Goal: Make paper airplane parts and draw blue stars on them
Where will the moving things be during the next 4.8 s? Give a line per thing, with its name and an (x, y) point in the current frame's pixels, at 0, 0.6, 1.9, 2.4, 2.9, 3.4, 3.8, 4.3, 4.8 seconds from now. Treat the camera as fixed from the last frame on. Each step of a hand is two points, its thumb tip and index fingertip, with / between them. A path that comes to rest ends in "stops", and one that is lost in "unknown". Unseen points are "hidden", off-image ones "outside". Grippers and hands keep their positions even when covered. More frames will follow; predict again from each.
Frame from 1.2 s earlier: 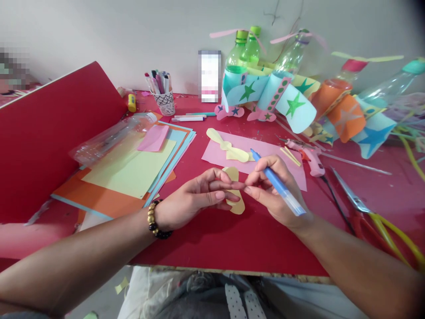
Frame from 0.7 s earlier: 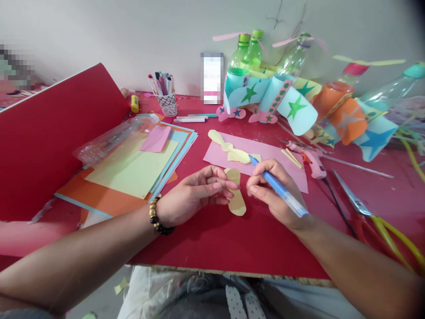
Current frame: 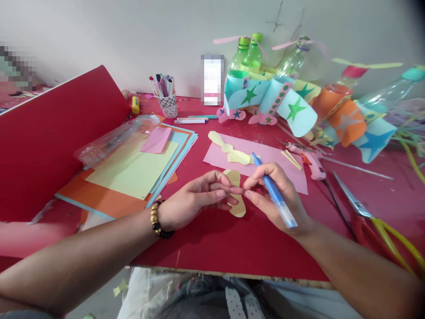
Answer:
blue marker pen: (274, 191) (275, 188) (273, 179) (285, 182) (293, 193) (284, 189) (281, 191) (275, 197) (273, 197)
left hand: (226, 193)/(228, 188) (226, 191)/(228, 187) (228, 229)/(241, 212) (229, 230)/(243, 209) (230, 228)/(241, 206) (230, 226)/(242, 204) (231, 226)/(242, 204) (232, 226)/(243, 208) (230, 225)/(244, 210)
right hand: (248, 192)/(256, 182) (252, 186)/(257, 178) (259, 179)/(263, 179) (262, 178)/(264, 177) (278, 183)/(258, 182) (256, 189)/(255, 190) (256, 194)/(256, 195) (250, 197)/(251, 197) (249, 196)/(250, 197)

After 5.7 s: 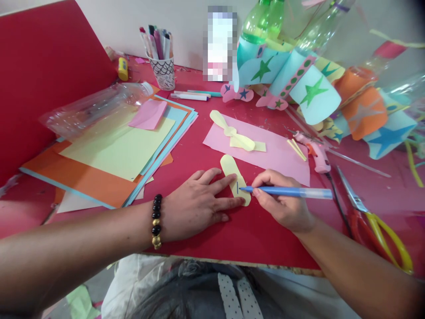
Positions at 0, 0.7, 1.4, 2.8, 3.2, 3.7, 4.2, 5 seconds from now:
right hand: (253, 189)/(254, 192) (250, 184)/(251, 186) (258, 189)/(260, 195) (255, 182)/(257, 186) (258, 182)/(260, 185) (256, 182)/(258, 186) (253, 189)/(255, 191) (250, 193)/(251, 194)

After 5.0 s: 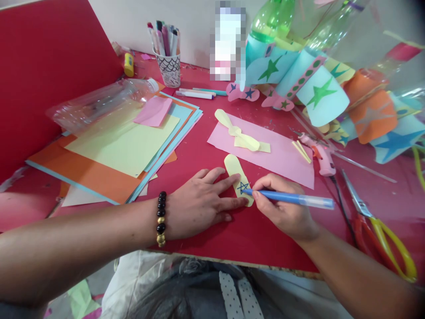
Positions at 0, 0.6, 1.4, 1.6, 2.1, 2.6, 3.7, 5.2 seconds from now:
blue marker pen: (288, 198) (282, 196) (295, 194) (295, 196) (286, 197) (286, 200) (291, 191) (284, 188)
right hand: (254, 193)/(255, 195) (252, 192)/(253, 194) (263, 191)/(265, 197) (260, 190)/(261, 194) (254, 192)/(255, 195) (253, 198)/(254, 201) (258, 187)/(258, 187) (255, 185)/(257, 188)

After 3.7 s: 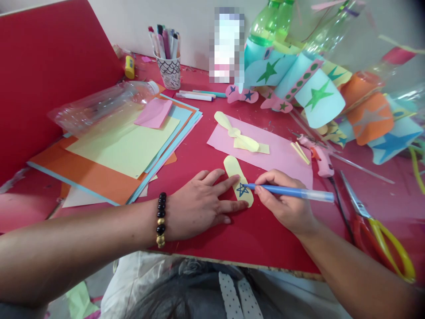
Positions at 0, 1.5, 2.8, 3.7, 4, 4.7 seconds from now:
blue marker pen: (290, 191) (283, 189) (299, 200) (295, 202) (295, 203) (297, 205)
left hand: (235, 218)/(249, 204) (235, 219)/(250, 204) (229, 214)/(253, 202) (227, 212)/(251, 204) (227, 213)/(252, 202) (233, 220)/(249, 200)
right hand: (257, 187)/(257, 188) (255, 186)/(256, 189) (273, 189)/(273, 191) (271, 192)/(271, 193) stops

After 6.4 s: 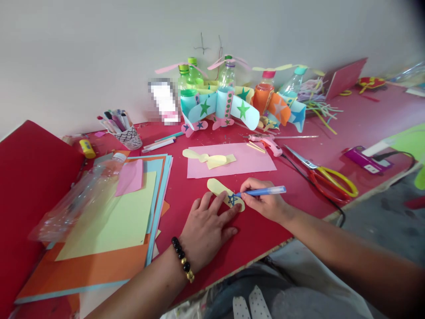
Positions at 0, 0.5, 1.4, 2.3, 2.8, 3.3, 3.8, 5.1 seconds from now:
right hand: (242, 194)/(244, 197) (241, 195)/(243, 197) (240, 196)/(241, 198) (240, 202)/(238, 201) (239, 203)/(237, 203) (241, 199)/(241, 201) stops

